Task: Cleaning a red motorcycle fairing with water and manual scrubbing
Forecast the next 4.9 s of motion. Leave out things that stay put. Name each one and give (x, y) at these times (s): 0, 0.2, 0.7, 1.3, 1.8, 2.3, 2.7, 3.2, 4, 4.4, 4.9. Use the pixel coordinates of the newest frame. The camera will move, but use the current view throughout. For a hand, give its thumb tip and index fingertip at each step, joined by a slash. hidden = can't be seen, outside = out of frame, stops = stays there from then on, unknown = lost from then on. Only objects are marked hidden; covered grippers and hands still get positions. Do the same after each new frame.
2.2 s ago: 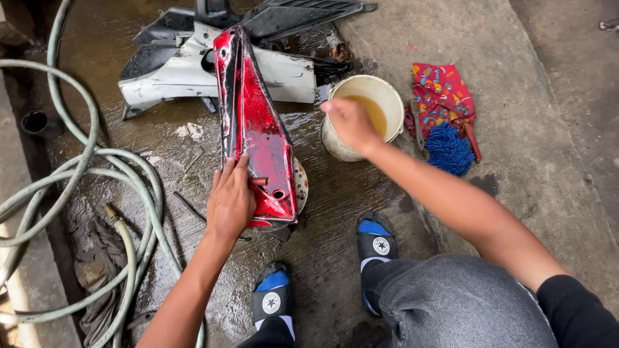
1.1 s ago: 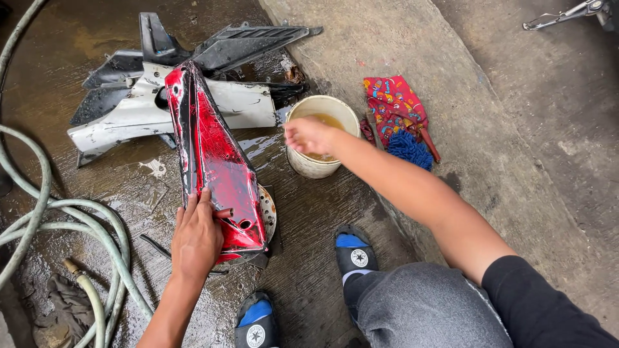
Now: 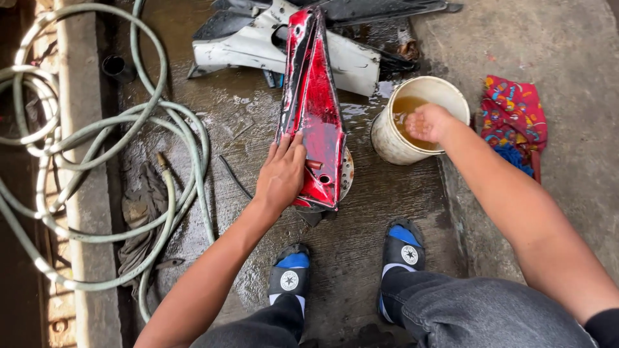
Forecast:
red motorcycle fairing: (312, 111) (303, 112) (295, 113) (295, 113) (295, 113) (295, 113) (289, 120) (294, 119) stops
small reddish-brown sandpaper piece: (313, 164) (313, 164) hidden hidden hidden (320, 146) (328, 153) (337, 160) (335, 153) (337, 135) (336, 140)
left hand: (296, 162)/(299, 152) (298, 162)/(305, 144) (303, 168)/(310, 146) (309, 150)/(315, 126) (314, 137)/(312, 132) (291, 138)/(286, 130) (323, 202)/(301, 134) (323, 202)/(310, 145) stops
right hand: (418, 106)/(411, 117) (386, 91)/(383, 103) (288, 172)/(266, 154) (302, 209)/(276, 171) (307, 142)/(289, 118) (330, 149)/(318, 141) (350, 158)/(341, 159) (345, 163)/(335, 157) (339, 154)/(333, 150) (340, 139)/(335, 133) (340, 141)/(333, 138)

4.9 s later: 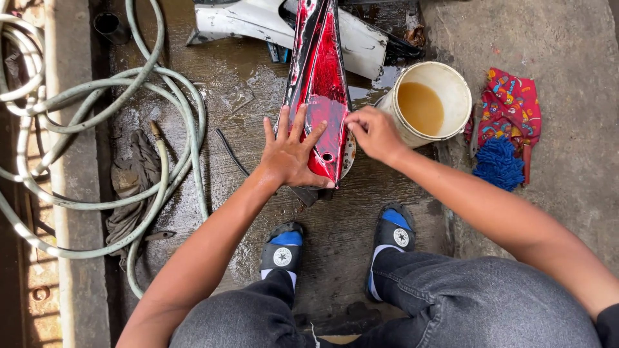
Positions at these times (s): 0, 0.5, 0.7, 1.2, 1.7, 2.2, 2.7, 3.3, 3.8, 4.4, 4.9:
small reddish-brown sandpaper piece: (346, 123) (342, 155) (342, 160) (340, 164) (337, 167) (336, 168) (335, 171) (331, 157) (328, 159) (340, 172) (338, 187)
left hand: (334, 186)/(323, 122) (328, 182)/(322, 123) (328, 181)/(322, 121) (327, 180)/(322, 120) (327, 181)/(323, 120) (328, 181)/(324, 120) (328, 181)/(323, 120) (326, 182)/(322, 120) (327, 182)/(322, 119) stops
right hand: (352, 123)/(344, 120) (348, 154)/(343, 152) (347, 160)/(339, 160) (346, 175)/(338, 175) (343, 167)/(335, 166) (341, 168)/(336, 170) (341, 172)/(335, 170) (339, 159)/(338, 152) (335, 162)/(336, 155) (347, 171)/(344, 165) (344, 186)/(344, 184)

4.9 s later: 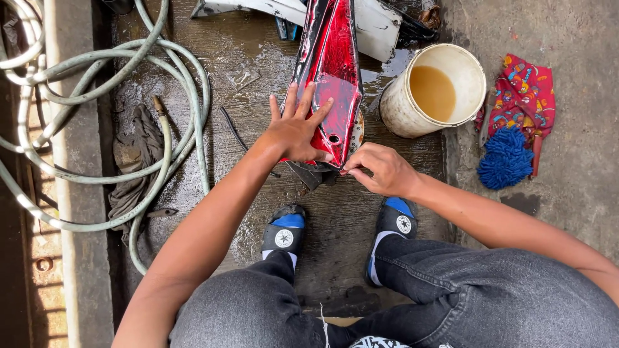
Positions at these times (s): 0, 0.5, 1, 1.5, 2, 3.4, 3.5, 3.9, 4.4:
red motorcycle fairing: (329, 71) (328, 72) (329, 71) (329, 70) (329, 70) (347, 78) stops
small reddish-brown sandpaper piece: (343, 171) (334, 175) (344, 163) (344, 157) (369, 89) (361, 123) (364, 123) (346, 133) (333, 165)
left hand: (332, 160)/(329, 101) (332, 160)/(329, 101) (331, 160)/(329, 100) (333, 161)/(330, 99) (332, 161)/(329, 101) (328, 182)/(333, 120) (327, 182)/(333, 120) (321, 186)/(332, 117) (323, 188)/(330, 109)
right hand: (350, 170)/(350, 168) (341, 170)/(340, 172) (352, 159)/(350, 155) (351, 157)/(344, 155) (374, 94)/(374, 81) (366, 127)/(361, 124) (367, 126)/(361, 121) (365, 138)/(347, 130) (346, 167)/(330, 162)

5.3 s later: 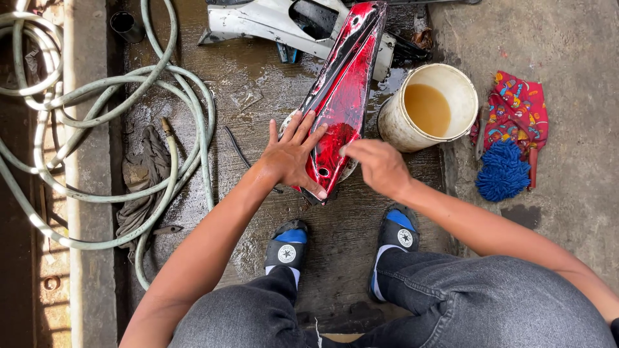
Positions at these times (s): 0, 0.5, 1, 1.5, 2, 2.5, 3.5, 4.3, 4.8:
red motorcycle fairing: (338, 104) (338, 104) (338, 105) (339, 104) (339, 104) (340, 103) (339, 105) (336, 118) (338, 111)
small reddish-brown sandpaper piece: (343, 153) (331, 171) (345, 148) (331, 178) (347, 154) (340, 169) (367, 133) (351, 142) (343, 144)
left hand: (328, 200)/(324, 125) (330, 195)/(324, 126) (330, 193)/(322, 125) (331, 193)/(324, 125) (331, 192)/(322, 125) (331, 194)/(323, 124) (339, 193)/(322, 130) (302, 209)/(319, 145) (318, 190)/(303, 126)
right hand: (363, 154)/(343, 149) (349, 173)/(330, 169) (360, 153)/(346, 145) (343, 178)/(329, 177) (361, 155)/(346, 148) (354, 171)/(338, 166) (371, 124)/(370, 110) (353, 149)/(347, 131) (360, 144)/(343, 140)

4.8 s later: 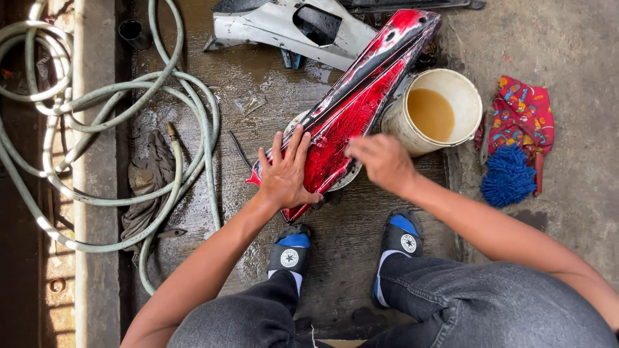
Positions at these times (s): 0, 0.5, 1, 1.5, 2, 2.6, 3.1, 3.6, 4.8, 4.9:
small reddish-brown sandpaper piece: (348, 151) (343, 166) (358, 143) (349, 164) (362, 140) (349, 123) hidden hidden hidden hidden
right hand: (365, 151)/(348, 147) (364, 165)/(342, 163) (373, 146)/(357, 141) (365, 167)/(345, 159) (374, 144)/(359, 137) (361, 133)/(347, 121) (352, 144)/(326, 135) (365, 112)/(349, 102) (396, 90)/(382, 75) (389, 96)/(376, 84)

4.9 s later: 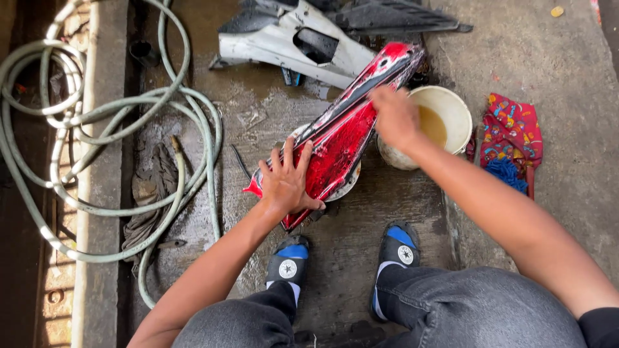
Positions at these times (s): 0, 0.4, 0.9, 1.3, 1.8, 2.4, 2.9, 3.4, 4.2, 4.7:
small reddish-brown sandpaper piece: hidden hidden hidden hidden hidden (425, 112) (327, 162) (336, 144) (337, 152) (332, 157)
left hand: (322, 209)/(307, 142) (322, 208)/(306, 141) (321, 207)/(307, 141) (324, 207)/(308, 141) (330, 210)/(309, 146) (332, 213)/(308, 152) (328, 215)/(323, 146) (326, 214)/(324, 150) (331, 214)/(328, 152) (333, 212)/(324, 147)
right hand: (383, 110)/(371, 100) (367, 124)/(348, 115) (382, 119)/(364, 107) (370, 150)/(352, 146) (396, 132)/(382, 132) (432, 118)/(423, 113) (335, 157)/(328, 162) (434, 115)/(434, 119) (340, 129)/(335, 127) (341, 157)/(337, 156)

